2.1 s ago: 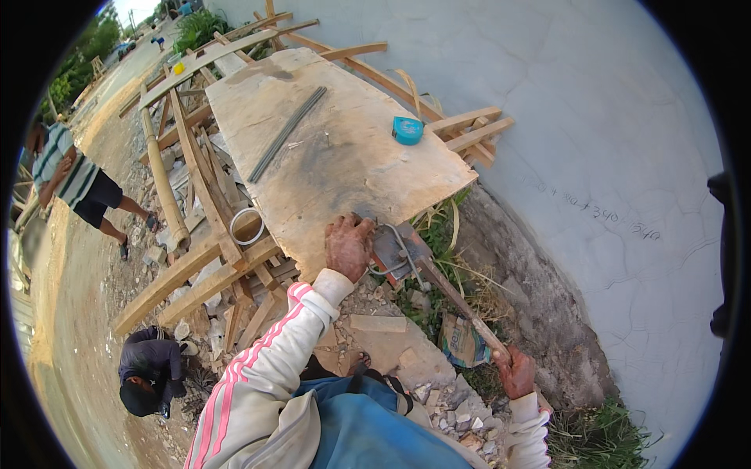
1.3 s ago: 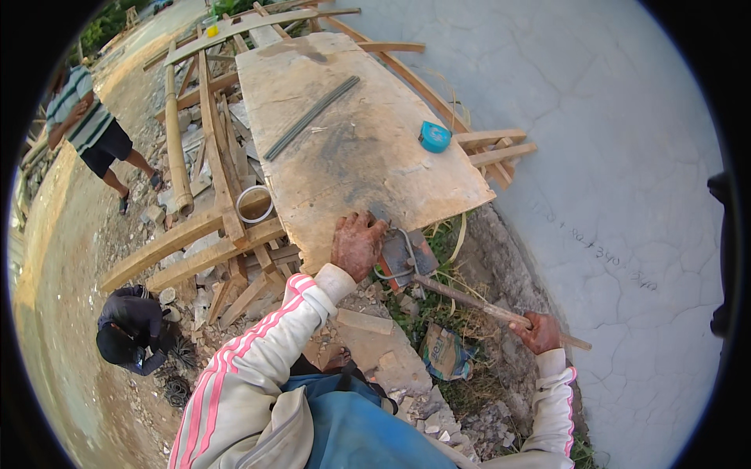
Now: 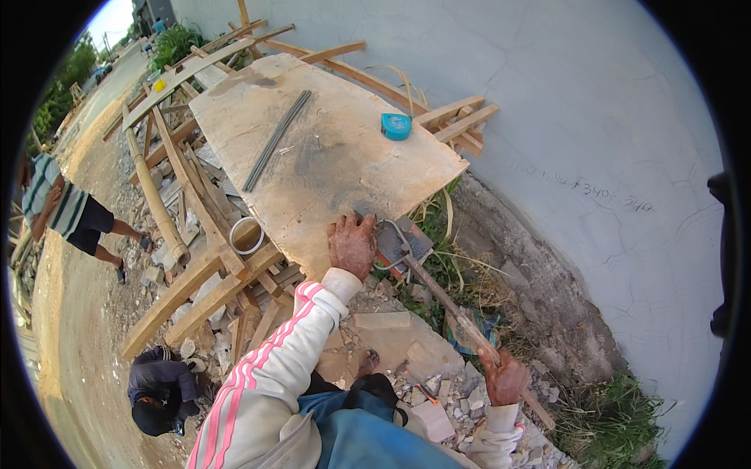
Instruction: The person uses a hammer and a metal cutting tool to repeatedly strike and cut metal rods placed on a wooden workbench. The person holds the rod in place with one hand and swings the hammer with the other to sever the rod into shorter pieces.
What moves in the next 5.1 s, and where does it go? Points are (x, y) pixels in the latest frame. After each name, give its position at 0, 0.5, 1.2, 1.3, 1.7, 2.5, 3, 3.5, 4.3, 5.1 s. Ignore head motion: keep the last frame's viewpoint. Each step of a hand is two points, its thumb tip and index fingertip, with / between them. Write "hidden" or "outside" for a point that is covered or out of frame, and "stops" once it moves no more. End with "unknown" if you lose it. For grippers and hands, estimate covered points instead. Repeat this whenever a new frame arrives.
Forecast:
long rusty rebar bending tool: (469, 328) (475, 331) (431, 336) (431, 335) (433, 337) (421, 364) (386, 369) (399, 360) (537, 324) (432, 342)
bent steel rod loop: (393, 246) (395, 244) (392, 237) (395, 234) (395, 233) (402, 237) (405, 234) (402, 234) (365, 256) hidden
left hand: (369, 233)/(370, 222) (372, 229)/(374, 219) (399, 278)/(396, 259) (402, 277)/(397, 259) (402, 276)/(395, 263) (403, 274)/(397, 265) (404, 265)/(402, 258) (399, 268)/(396, 262) (364, 282)/(363, 282) (242, 384)/(238, 385)
right hand: (480, 351)/(497, 364) (485, 355)/(492, 364) (423, 383)/(430, 399) (423, 382)/(432, 399) (430, 386)/(439, 401) (410, 450)/(400, 467) (355, 440)/(352, 450) (363, 441)/(363, 455) (462, 359)/(463, 369) (416, 358)/(420, 368)

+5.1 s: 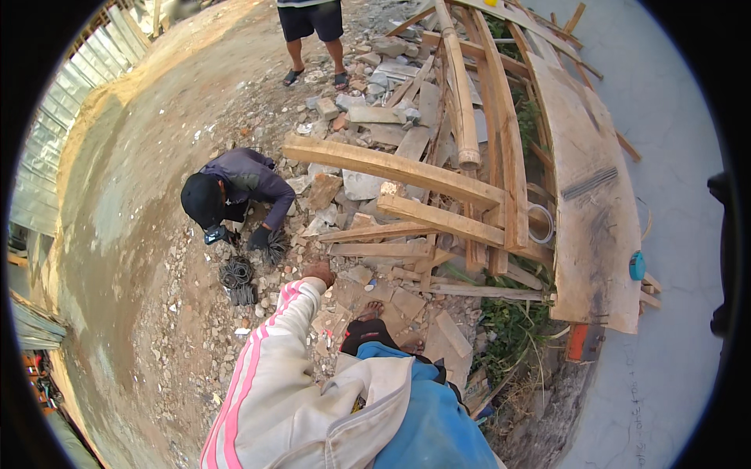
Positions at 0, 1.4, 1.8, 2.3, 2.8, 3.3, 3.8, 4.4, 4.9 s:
long rusty rebar bending tool: (493, 396) (459, 410) (465, 409) (507, 443) (572, 380) (573, 402) (576, 388) (578, 353) (583, 351)
thin steel rod: hidden hidden hidden (603, 210) (588, 323) (604, 352) (579, 357) (585, 326) (586, 323)
left hand: (337, 275)/(329, 270) (589, 222)/(587, 204) (555, 186)/(552, 178) (574, 215)/(570, 218) (526, 377)/(520, 373) (568, 354)/(562, 350) (584, 299)/(580, 293) (584, 293)/(577, 287) (587, 292)/(588, 286)
right hand: (472, 394)/(465, 403) (476, 391)/(469, 396) (452, 401)/(444, 404) (486, 431)/(477, 433) (561, 367)/(553, 361) (559, 398)/(554, 395) (553, 409)/(547, 410) (561, 375)/(561, 374) (566, 370)/(564, 370)

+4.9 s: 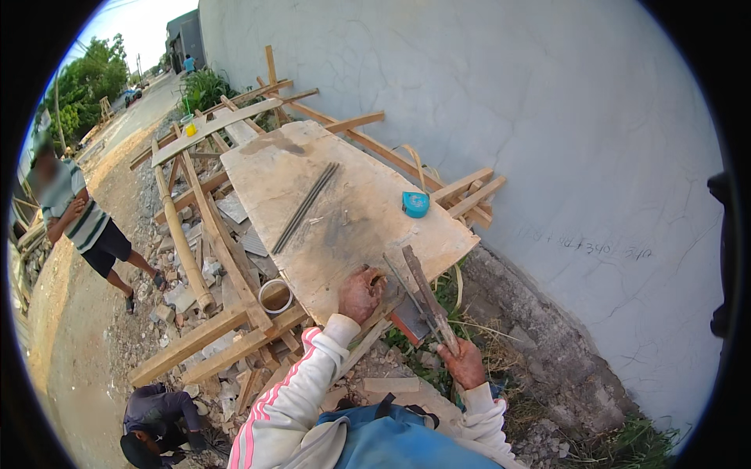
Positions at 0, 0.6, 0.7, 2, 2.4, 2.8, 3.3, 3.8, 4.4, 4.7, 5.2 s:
long rusty rebar bending tool: (439, 317) (463, 328) (466, 331) (466, 325) (493, 342) (490, 353) (500, 329) (498, 334) (497, 336) (498, 334) (503, 336)
thin steel rod: (413, 299) (424, 305) (422, 302) (424, 306) (429, 320) (431, 324) (429, 323) (427, 323) (426, 318) (428, 318) (431, 323)
left hand: (381, 283)/(380, 277) (404, 290)/(406, 277) (406, 290)/(408, 277) (409, 283)/(404, 272) (405, 279)/(396, 266) (402, 278)/(395, 265) (402, 278)/(393, 265) (399, 277)/(392, 265) (458, 373)/(462, 383) stops
right hand: (439, 347)/(443, 345) (453, 354)/(458, 359) (455, 353)/(462, 360) (455, 349)/(458, 359) (490, 368)/(498, 369) (500, 368)/(514, 376) (501, 337)/(516, 333) (496, 342)/(515, 340) (493, 344)/(508, 341) (495, 343)/(505, 334) (497, 342)/(514, 339)

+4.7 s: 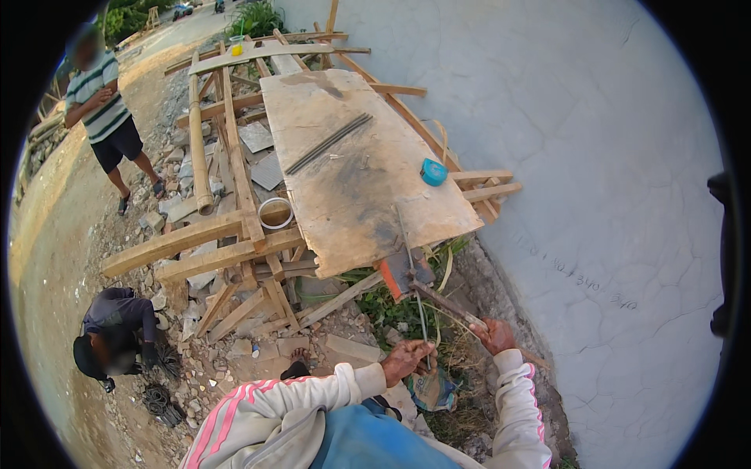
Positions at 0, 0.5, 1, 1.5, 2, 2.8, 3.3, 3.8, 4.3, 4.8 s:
long rusty rebar bending tool: (474, 321) (479, 324) (440, 366) (439, 390) (400, 383) (388, 382) (375, 372) (372, 377) (371, 373) (476, 314)
left hand: (433, 342)/(434, 357) (429, 341)/(430, 356) (380, 339)/(379, 349) (375, 333)/(374, 342) (357, 313)/(354, 308) (352, 299)/(350, 294) (349, 289)/(347, 282) (345, 293)/(343, 286) stops
right hand: (469, 327)/(480, 324) (472, 327)/(487, 331) (432, 369)/(442, 387) (430, 445)/(433, 466) (366, 448)/outside (354, 439)/(352, 457) (329, 430)/(324, 446) (331, 432)/(327, 449) (325, 429)/(324, 446) (388, 394)/(385, 401)

